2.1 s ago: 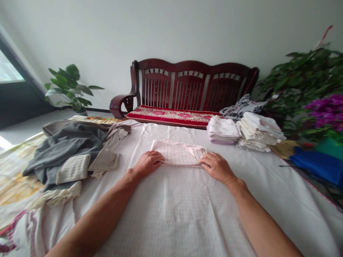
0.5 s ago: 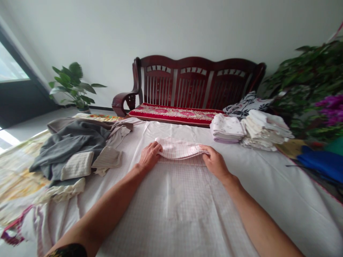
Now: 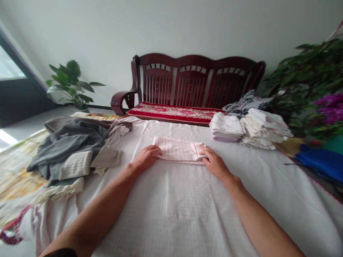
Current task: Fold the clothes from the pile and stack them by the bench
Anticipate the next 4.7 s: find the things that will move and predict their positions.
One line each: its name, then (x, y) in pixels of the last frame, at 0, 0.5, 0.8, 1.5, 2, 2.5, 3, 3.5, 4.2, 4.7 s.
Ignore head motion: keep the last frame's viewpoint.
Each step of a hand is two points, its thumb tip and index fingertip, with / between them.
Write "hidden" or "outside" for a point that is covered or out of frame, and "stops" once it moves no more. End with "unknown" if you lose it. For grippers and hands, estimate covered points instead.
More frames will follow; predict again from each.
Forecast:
pale pink striped garment: (180, 151) (180, 151) (180, 151) (180, 151) (182, 152) (182, 152) (176, 151) (177, 151) (189, 151) (190, 149)
left hand: (155, 156)/(163, 156) (154, 156)/(161, 155) (152, 157)/(160, 156) (151, 158)/(157, 158) (156, 153)/(152, 158) (173, 155)/(173, 145) (153, 148)/(152, 139) (161, 145)/(157, 147) (192, 144)/(188, 141) (184, 143)/(187, 140)
right hand: (205, 158)/(199, 155) (206, 159)/(201, 156) (207, 160)/(200, 157) (208, 159)/(202, 158) (215, 154)/(206, 153) (194, 156)/(193, 146) (198, 154)/(197, 146) (182, 162)/(181, 152) (199, 144)/(188, 142) (196, 149)/(193, 142)

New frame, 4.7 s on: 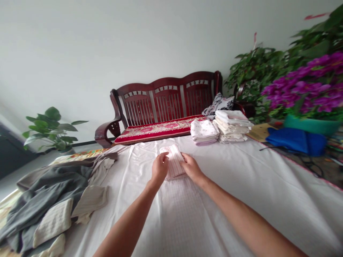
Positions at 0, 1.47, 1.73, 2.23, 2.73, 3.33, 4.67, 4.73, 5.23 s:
pale pink striped garment: (174, 162) (168, 164) (169, 163) (172, 160) (175, 161) (176, 159) (180, 164) (180, 164) (182, 161)
left hand: (167, 158)/(170, 154) (154, 165)/(159, 170) (152, 164)/(159, 166) (169, 164)/(167, 155) (168, 179)/(169, 162) (167, 177)/(173, 168) (179, 161)/(179, 153) (179, 161)/(179, 153) (179, 165)/(183, 161)
right hand: (179, 161)/(175, 155) (171, 177)/(166, 166) (166, 187)/(165, 171) (170, 171)/(165, 166) (179, 160)/(176, 156) (185, 155)/(183, 146) (182, 164)/(182, 153) (183, 164)/(181, 153) (190, 155)/(192, 157)

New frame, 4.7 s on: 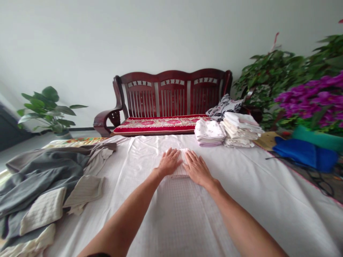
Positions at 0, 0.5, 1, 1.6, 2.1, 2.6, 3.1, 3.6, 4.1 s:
pale pink striped garment: (181, 163) (184, 161) (172, 155) (167, 164) (167, 165) (163, 163) (164, 162) (164, 161) (169, 167)
left hand: (181, 161)/(181, 152) (181, 165)/(186, 161) (178, 150)/(175, 148) (153, 154)/(155, 148) (165, 162)/(165, 153) (152, 156)/(150, 155) (158, 155)/(156, 157) (177, 174)/(176, 163) (162, 162)/(164, 153)
right hand: (185, 164)/(184, 153) (194, 155)/(194, 157) (185, 148)/(177, 146) (181, 158)/(178, 151) (174, 160)/(171, 153) (181, 157)/(178, 152) (178, 164)/(174, 160) (180, 154)/(170, 159) (178, 159)/(179, 154)

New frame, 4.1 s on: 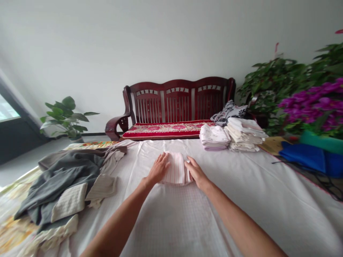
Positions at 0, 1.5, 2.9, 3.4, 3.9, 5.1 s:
pale pink striped garment: (176, 168) (177, 168) (213, 130) stops
left hand: (170, 164)/(171, 156) (169, 162)/(167, 165) (208, 136)/(207, 136) (211, 134)/(208, 140) (209, 136)/(201, 132) (176, 170)/(177, 162)
right hand: (184, 161)/(185, 157) (184, 164)/(185, 165) (223, 131)/(224, 124) (220, 134)/(216, 132) (218, 129)/(217, 123) (199, 149)/(196, 145)

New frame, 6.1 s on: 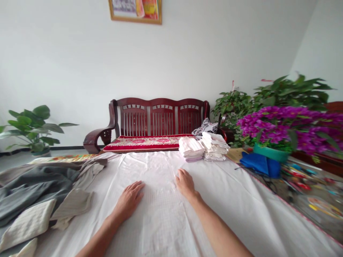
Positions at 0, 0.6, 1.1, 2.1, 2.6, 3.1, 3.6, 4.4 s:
grey pants with beige cuffs: (47, 191) (47, 191) (47, 191) (47, 191) (47, 198) (44, 191) (123, 196) (122, 201)
left hand: (141, 193)/(145, 186) (140, 192)/(145, 185) (141, 192)/(145, 185) (106, 180)/(111, 172) (43, 193)/(34, 186) (37, 179)/(39, 175) (136, 190)/(140, 178) (137, 195)/(141, 194)
right hand: (178, 176)/(176, 173) (180, 165)/(181, 160) (193, 156)/(191, 147) (165, 179)/(163, 174) (165, 178)/(163, 174) (165, 178)/(163, 174) (167, 177)/(163, 175) (161, 177)/(159, 179)

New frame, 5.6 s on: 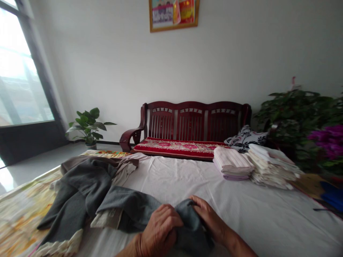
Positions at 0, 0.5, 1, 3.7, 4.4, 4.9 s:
grey pants with beige cuffs: (153, 212) (186, 203) (184, 202) (204, 213) (204, 208) (201, 208)
left hand: (174, 227)/(183, 230) (160, 201)/(169, 195) (149, 196)/(147, 195) (154, 188)/(155, 183) (150, 170)/(149, 169) (164, 185)/(165, 176)
right hand: (188, 208)/(188, 211) (228, 181)/(224, 183) (220, 194)/(221, 181) (249, 191)/(250, 187) (248, 190)/(251, 184) (225, 200)/(221, 189)

